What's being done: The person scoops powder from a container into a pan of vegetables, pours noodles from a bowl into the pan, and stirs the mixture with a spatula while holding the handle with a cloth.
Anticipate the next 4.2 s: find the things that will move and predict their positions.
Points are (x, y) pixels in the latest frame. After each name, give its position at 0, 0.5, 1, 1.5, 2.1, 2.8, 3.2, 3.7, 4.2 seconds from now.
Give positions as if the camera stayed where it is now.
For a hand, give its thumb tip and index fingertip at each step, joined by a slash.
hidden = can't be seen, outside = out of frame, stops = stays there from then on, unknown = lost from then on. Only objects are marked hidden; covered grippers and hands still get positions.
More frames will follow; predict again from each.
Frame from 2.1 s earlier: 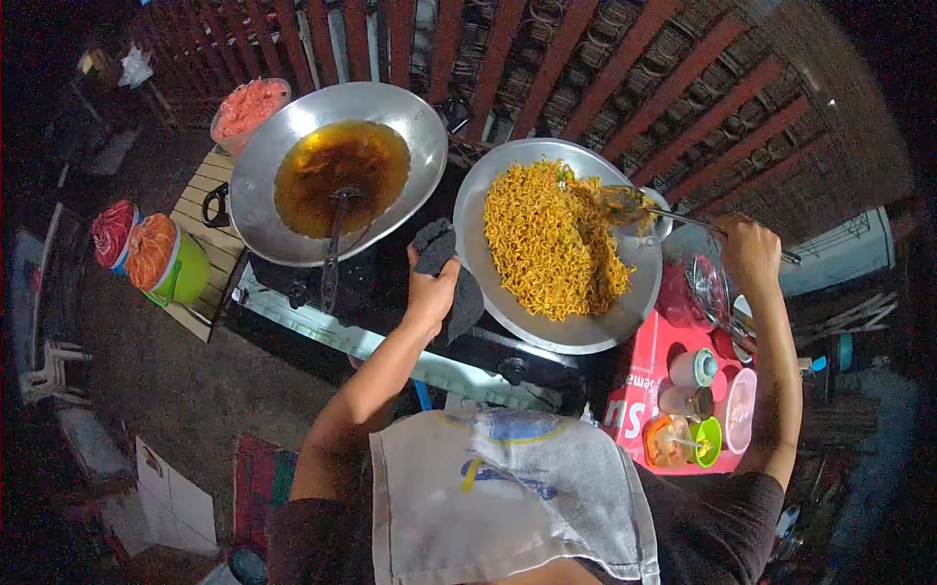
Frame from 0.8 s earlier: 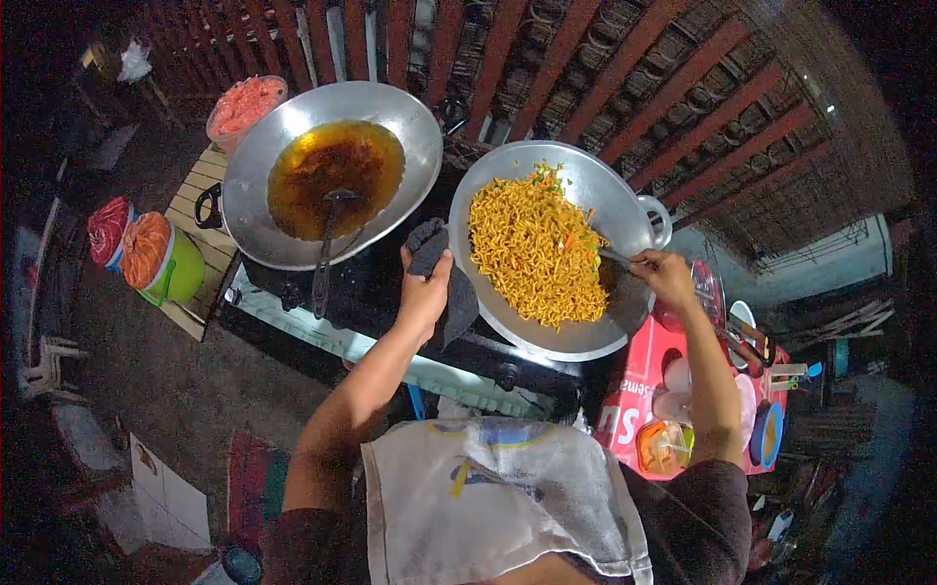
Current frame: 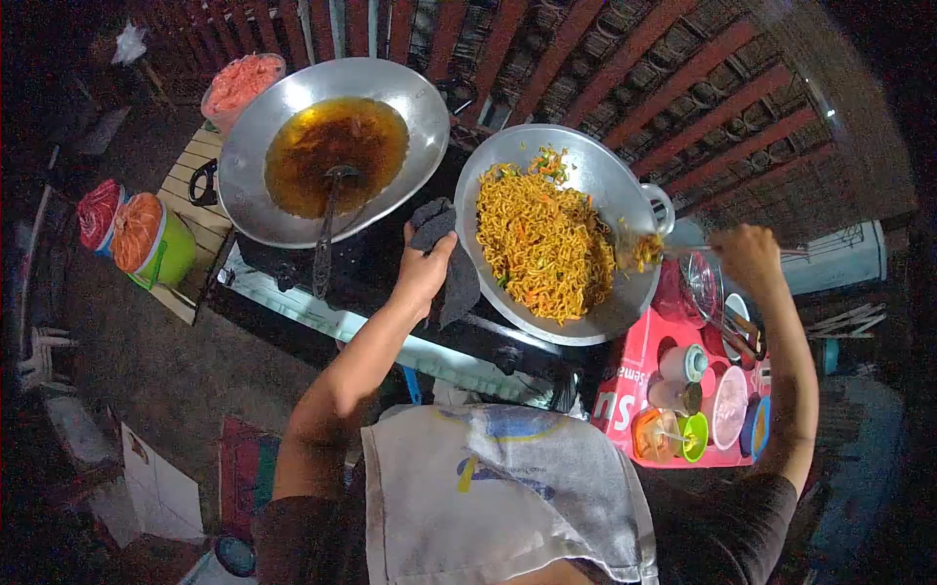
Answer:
long metal spatula: (691, 249) (625, 262) (667, 230) (640, 282) (654, 261) (676, 234) (616, 294) (630, 275) (676, 248)
yellow fried noodles: (543, 241) (536, 231) (541, 237) (537, 235) (553, 228) (537, 228) (545, 226) (548, 221) (551, 228)
right hand: (719, 253)/(719, 250) (636, 272)/(636, 263) (707, 251)/(705, 240) (658, 284)/(660, 277) (668, 275)/(670, 267) (715, 251)/(707, 239) (642, 297)/(638, 291) (650, 295)/(648, 284) (699, 279)/(692, 258)

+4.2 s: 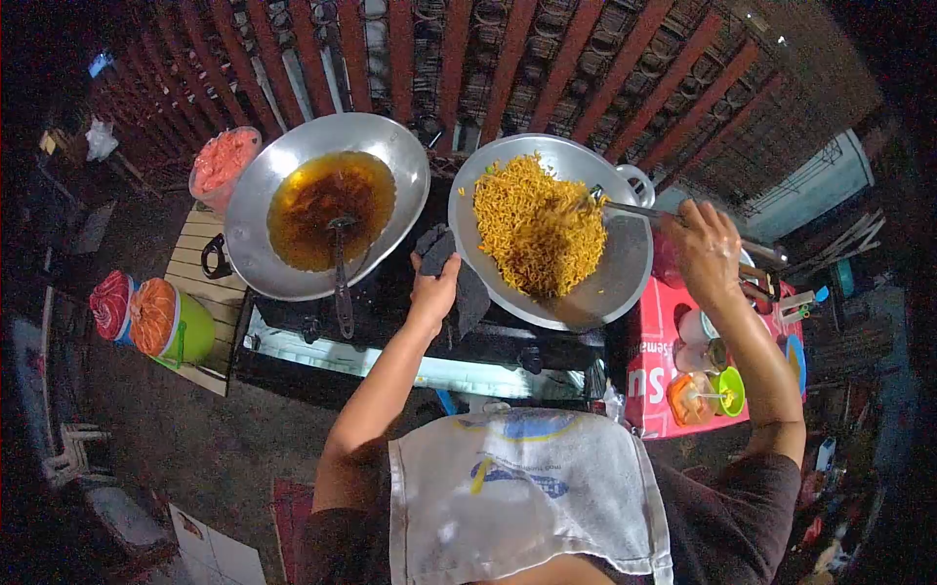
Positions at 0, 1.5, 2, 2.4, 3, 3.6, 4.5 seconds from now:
long metal spatula: (651, 214) (600, 262) (580, 227) (619, 297) (627, 240) (655, 226) (621, 254)
right hand: (679, 235)/(668, 218) (641, 290)/(628, 272) (606, 258)/(599, 241) (650, 293)/(642, 289) (647, 255)/(639, 246) (692, 233)/(682, 227) (640, 265)/(634, 255)

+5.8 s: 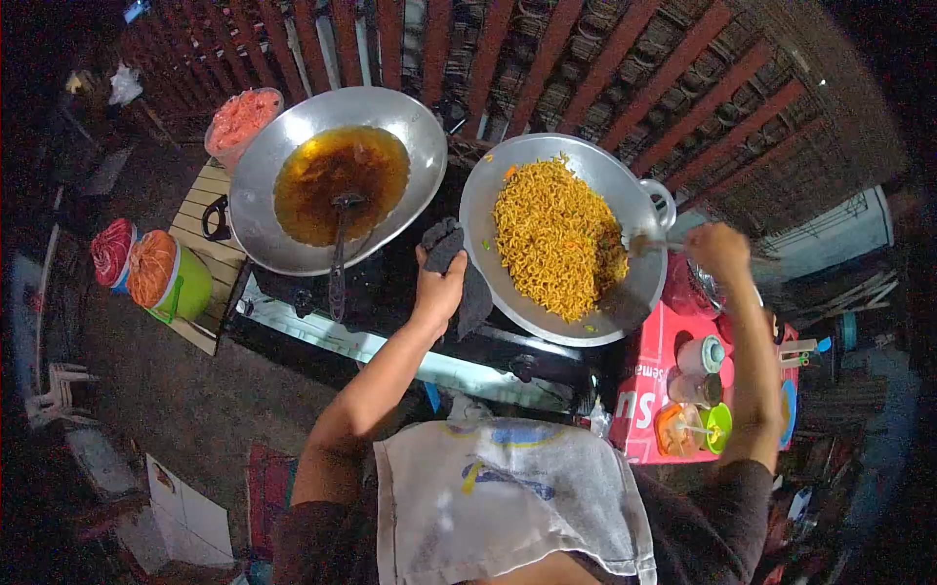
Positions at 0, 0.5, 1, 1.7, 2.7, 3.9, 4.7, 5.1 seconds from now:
long metal spatula: (674, 246) (639, 254) (662, 227) (608, 217) (669, 201) (579, 142) (585, 130) (622, 149)
right hand: (693, 244)/(693, 243) (656, 265)/(658, 260) (700, 246)/(699, 239) (624, 214)/(627, 207) (695, 208)/(699, 209) (611, 133)/(605, 124) (609, 129)/(606, 121) (650, 151)/(648, 142)

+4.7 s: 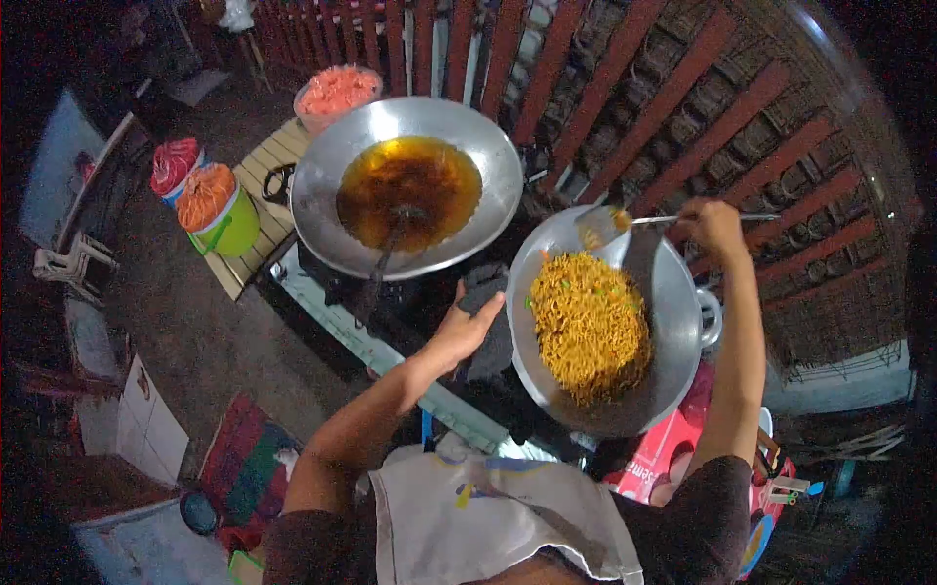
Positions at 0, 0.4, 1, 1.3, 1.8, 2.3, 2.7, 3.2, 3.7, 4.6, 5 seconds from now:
long metal spatula: (659, 219) (688, 251) (688, 305) (716, 300) (659, 333) (712, 320) (669, 309) (723, 314) (653, 334) (688, 302) (686, 315)
yellow fried noodles: (589, 326) (605, 339) (605, 336) (548, 373) (565, 340) (533, 370) (577, 339) (555, 377) (578, 338) (585, 336) (589, 339)
right hand: (682, 226)/(682, 216) (715, 261)/(716, 251) (698, 313)/(704, 309) (742, 320)/(750, 313) (666, 339)/(675, 335) (738, 339)/(746, 333) (681, 310)/(688, 303) (752, 332)/(756, 329) (660, 345)/(671, 343) (703, 308)/(707, 302) (699, 325)/(704, 318)

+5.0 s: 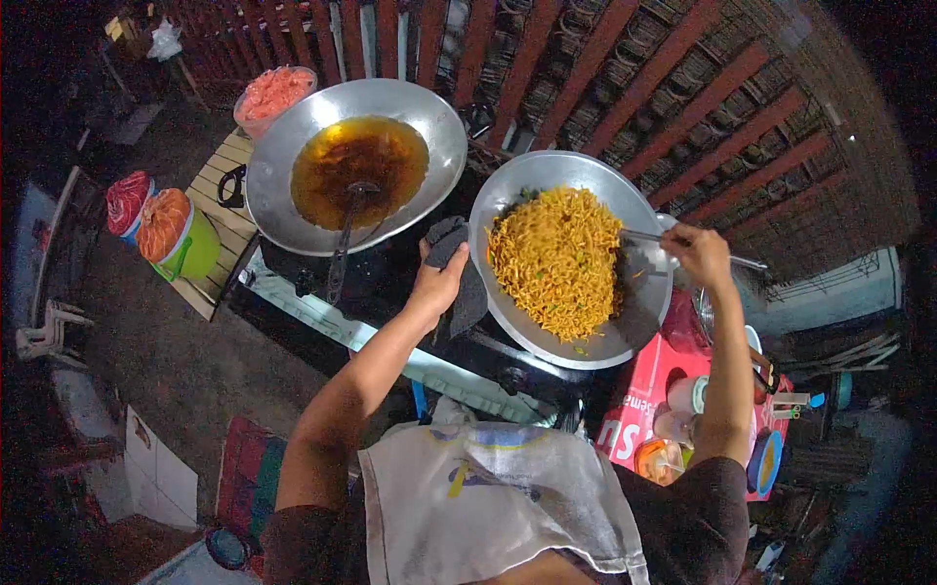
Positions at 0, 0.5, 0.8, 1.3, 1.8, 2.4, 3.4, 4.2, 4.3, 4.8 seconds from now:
long metal spatula: (650, 238) (665, 267) (620, 266) (648, 259) (604, 290) (621, 323) stops
dark grey cloth: (460, 271) (460, 269) (458, 268) (450, 270) (394, 311) (358, 325) (374, 316) (380, 328) (381, 329) (400, 332)
left hand: (464, 246)/(450, 232) (464, 246)/(449, 234) (464, 244)/(450, 233) (456, 252)/(429, 242) (399, 300)/(375, 277) (376, 334)/(360, 300) (391, 328)/(374, 294) (401, 332)/(403, 315) (401, 335)/(400, 316) (396, 305)/(406, 305)
right hand: (664, 245)/(668, 239) (674, 264)/(681, 258) (629, 273)/(634, 268) (677, 282)/(674, 271) (628, 290)/(632, 277) unknown

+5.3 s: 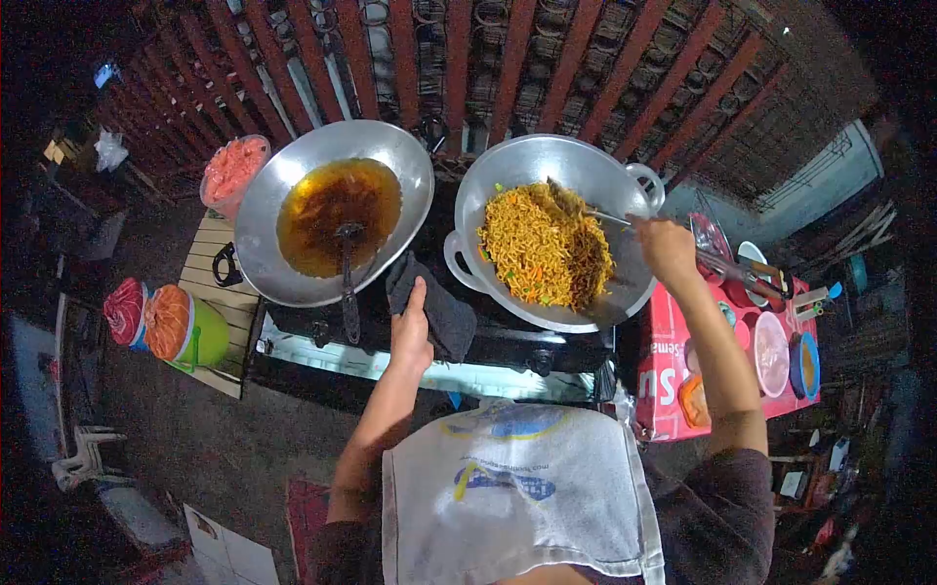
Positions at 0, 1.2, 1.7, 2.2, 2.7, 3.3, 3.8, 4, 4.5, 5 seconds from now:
long metal spatula: (615, 219) (617, 226) (609, 201) (640, 256) (612, 244) (606, 207) (652, 267) (581, 269) (626, 240) (616, 215)
dark grey cloth: (433, 306) (463, 276) stops
yellow fried noodles: (545, 246) (541, 235) (524, 241) (539, 240) (540, 233) (523, 237) (539, 233) (543, 229) (543, 230) (529, 237)
left hand: (421, 280)/(427, 280) (458, 257)/(443, 246) (459, 260)/(445, 252) stops
right hand: (641, 237)/(634, 225) (632, 240)/(629, 228) (661, 206)/(646, 194) (660, 247)/(660, 241) (627, 254)/(625, 244) (661, 214)/(650, 204) (678, 258)/(678, 252) (598, 276)/(597, 268) (642, 253)/(636, 242) (668, 221)/(655, 212)

